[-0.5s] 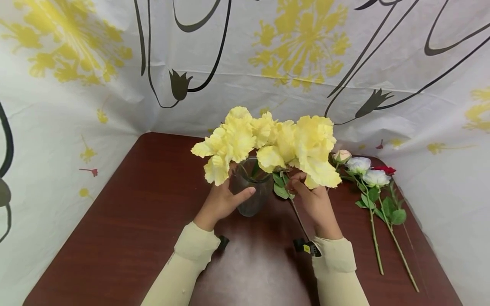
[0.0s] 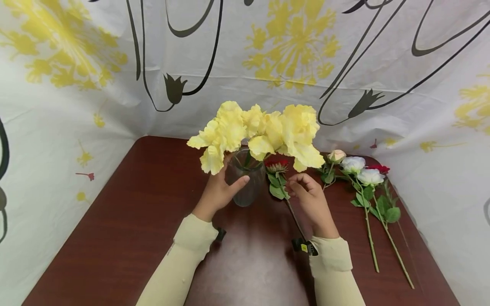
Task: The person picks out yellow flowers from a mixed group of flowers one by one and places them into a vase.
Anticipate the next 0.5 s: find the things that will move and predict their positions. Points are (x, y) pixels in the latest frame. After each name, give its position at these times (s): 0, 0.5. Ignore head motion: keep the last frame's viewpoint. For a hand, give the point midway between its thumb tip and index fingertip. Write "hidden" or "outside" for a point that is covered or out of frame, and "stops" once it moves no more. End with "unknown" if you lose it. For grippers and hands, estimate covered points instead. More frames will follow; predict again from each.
clear glass vase with yellow flowers: (247, 178) (246, 161)
left hand: (246, 163) (244, 148)

